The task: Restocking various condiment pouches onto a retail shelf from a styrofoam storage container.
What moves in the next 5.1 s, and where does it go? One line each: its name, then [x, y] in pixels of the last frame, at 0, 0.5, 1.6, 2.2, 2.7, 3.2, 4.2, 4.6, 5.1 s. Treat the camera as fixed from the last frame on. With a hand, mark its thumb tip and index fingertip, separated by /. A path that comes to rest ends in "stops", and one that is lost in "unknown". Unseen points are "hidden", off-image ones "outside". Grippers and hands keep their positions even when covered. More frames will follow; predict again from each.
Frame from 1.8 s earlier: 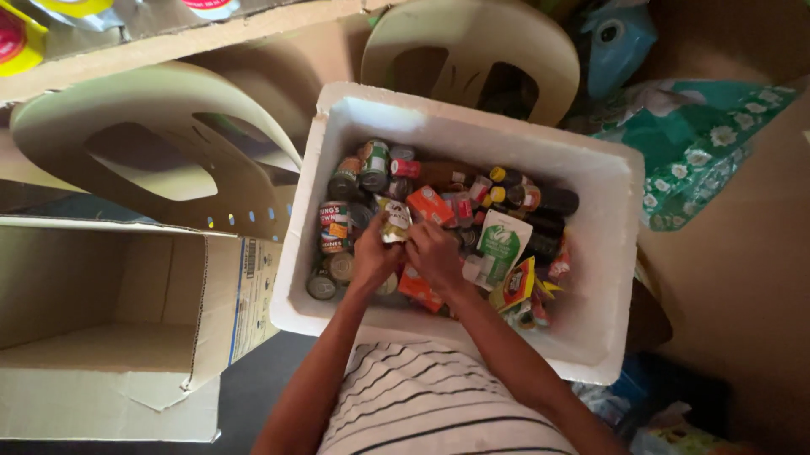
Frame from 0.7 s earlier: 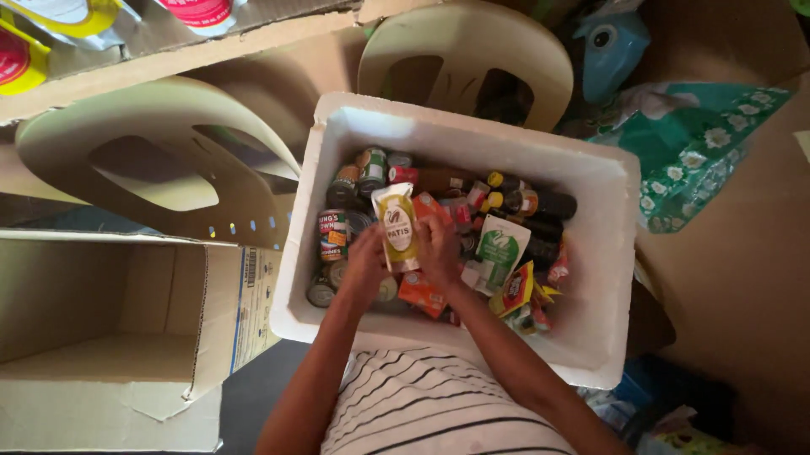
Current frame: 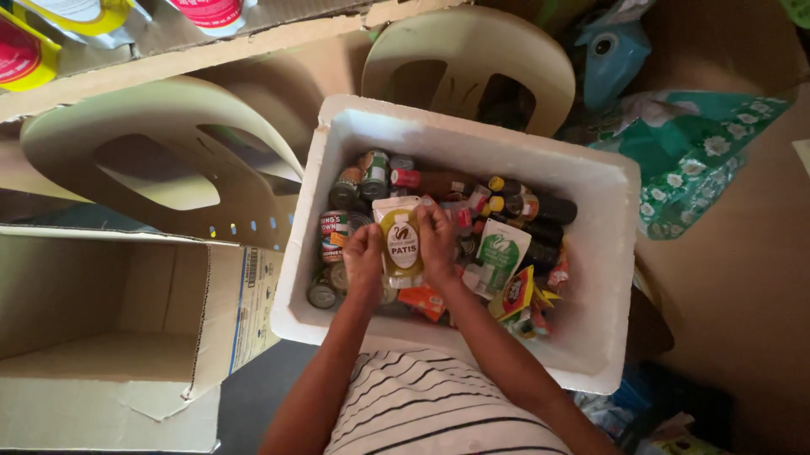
yellow Patis fish sauce pouch: [401, 241] [404, 252] [393, 221] [384, 220] [389, 224] [385, 215] [398, 216] [383, 149] outside
left hand: [375, 225]/[387, 229] [375, 215]/[387, 227] [395, 224]/[392, 216] [388, 233]/[360, 193] [396, 231]/[380, 231] [387, 229]/[372, 208] [382, 232]/[378, 214] [355, 153]/[354, 145] outside
right hand: [421, 207]/[418, 210] [418, 203]/[414, 217] [402, 225]/[402, 214] [392, 229]/[394, 220] [402, 221]/[405, 218] [397, 232]/[399, 229] [417, 205]/[411, 208] [409, 144]/[400, 141] outside

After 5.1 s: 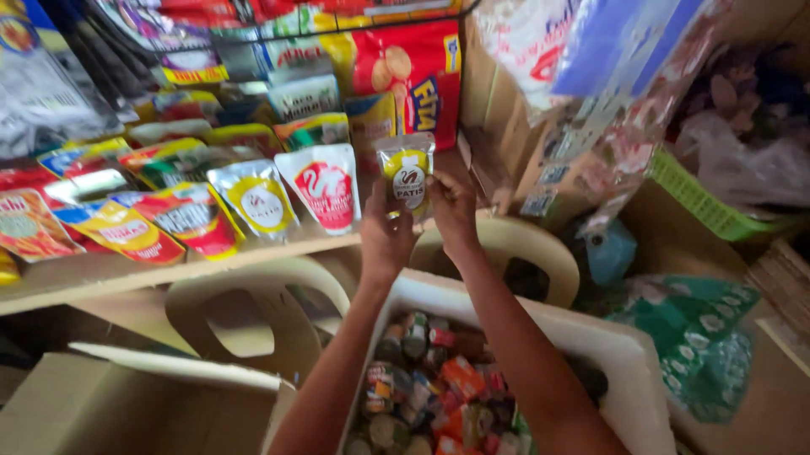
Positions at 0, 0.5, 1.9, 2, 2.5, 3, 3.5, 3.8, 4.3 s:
yellow Patis fish sauce pouch: [408, 176] [387, 150] hidden hidden hidden hidden hidden hidden hidden
yellow Patis fish sauce pouch: [476, 421] [476, 421] [476, 421] [476, 421] [476, 421] [469, 397] [449, 379] [442, 369] [441, 368]
left hand: [405, 211]/[390, 178] [404, 181]/[364, 156] [428, 245]/[421, 222] [443, 279]/[438, 257] [459, 409]/[460, 389] [452, 377]/[454, 369] [452, 384]/[453, 381] [447, 385]/[443, 370] [436, 393]/[438, 373]
right hand: [426, 180]/[420, 175] [405, 157]/[401, 150] [440, 219]/[432, 214] [454, 256]/[445, 252] [475, 393]/[467, 387] [465, 378]/[467, 370] [465, 360]/[464, 348] [451, 395]/[451, 370] [459, 389]/[455, 374]

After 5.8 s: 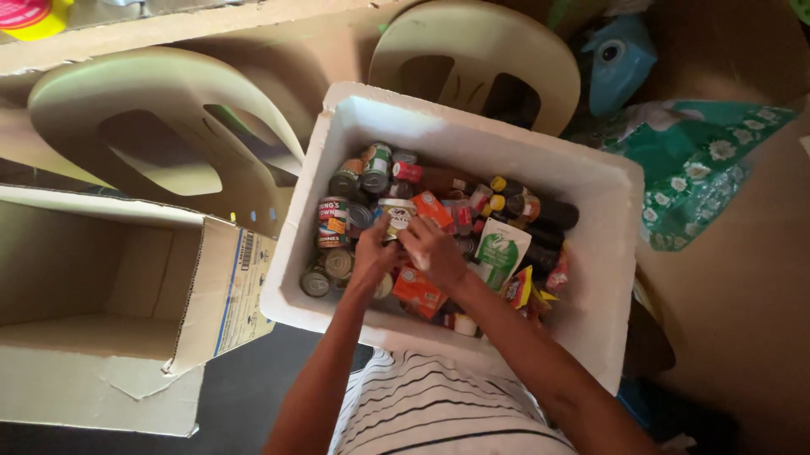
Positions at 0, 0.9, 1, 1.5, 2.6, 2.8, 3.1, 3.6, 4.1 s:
yellow Patis fish sauce pouch: [397, 219] [405, 198] [411, 191] [406, 187] outside outside outside outside outside
left hand: [399, 242]/[393, 213] [398, 226]/[373, 190] [399, 226]/[380, 195] [389, 178]/[393, 176] outside outside outside outside outside
right hand: [406, 246]/[405, 238] [430, 192]/[413, 197] [426, 193]/[417, 191] [428, 180]/[421, 176] outside outside outside outside outside

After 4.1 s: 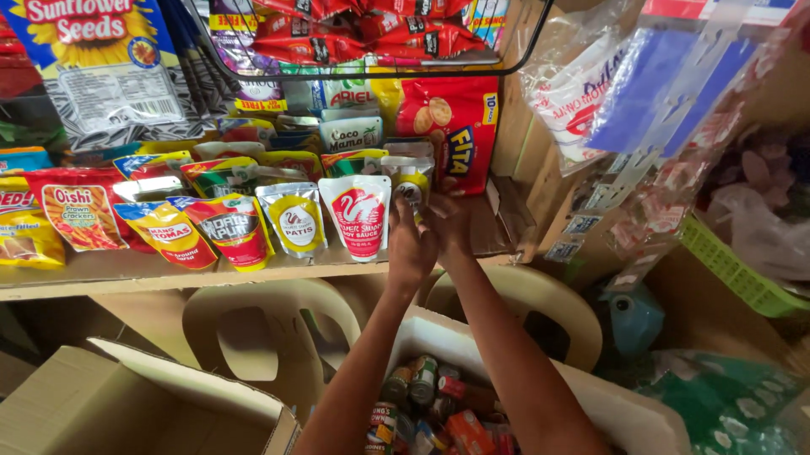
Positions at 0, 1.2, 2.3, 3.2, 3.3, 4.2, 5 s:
green and white vinegar pouch: hidden hidden hidden hidden hidden outside [472, 429]
left hand: [424, 230]/[397, 194] [421, 223]/[395, 199] [425, 230]/[414, 219] [425, 233]/[413, 227] [425, 238]/[411, 229] [505, 444]/[508, 426] [470, 422]/[471, 409]
right hand: [421, 208]/[420, 195] [425, 215]/[427, 204] [427, 221]/[427, 208] [427, 219]/[429, 211] [430, 221]/[431, 211] [519, 425]/[525, 422] [480, 395]/[477, 382]

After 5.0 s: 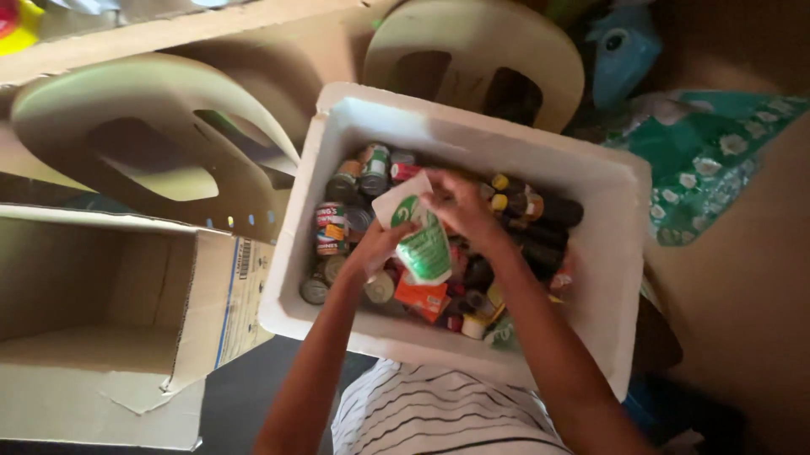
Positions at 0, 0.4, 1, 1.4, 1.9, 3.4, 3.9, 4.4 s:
green and white vinegar pouch: [416, 231] [393, 234] [387, 211] [401, 214] [393, 214] [396, 222] [393, 156] outside
left hand: [416, 224]/[418, 208] [379, 211]/[393, 232] [393, 224]/[384, 206] [410, 239]/[394, 211] [382, 241]/[381, 222] [387, 233]/[380, 219] [359, 159]/[357, 158] outside
right hand: [423, 195]/[420, 180] [408, 192]/[407, 198] [415, 214]/[407, 210] [412, 235]/[418, 207] [422, 232]/[419, 220] [424, 202]/[417, 206] [432, 145]/[425, 135] outside

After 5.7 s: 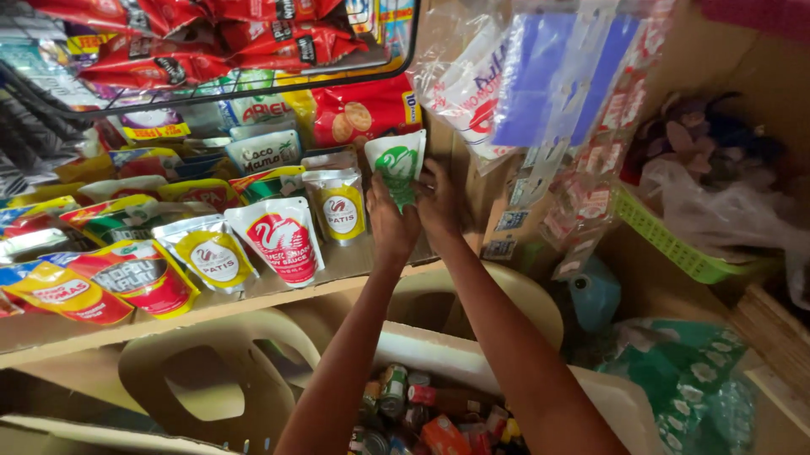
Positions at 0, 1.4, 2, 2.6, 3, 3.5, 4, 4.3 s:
green and white vinegar pouch: outside outside outside outside outside [408, 450] [406, 433] [412, 417]
left hand: [404, 205]/[376, 171] [409, 223]/[382, 202] [428, 355]/[418, 317] outside outside [397, 415]/[411, 431] [385, 398]/[396, 414] [403, 421]/[378, 385]
right hand: [417, 191]/[424, 162] [419, 215]/[412, 210] [435, 334]/[426, 315] outside outside [415, 405]/[412, 406] [419, 398]/[415, 394] outside/[420, 420]

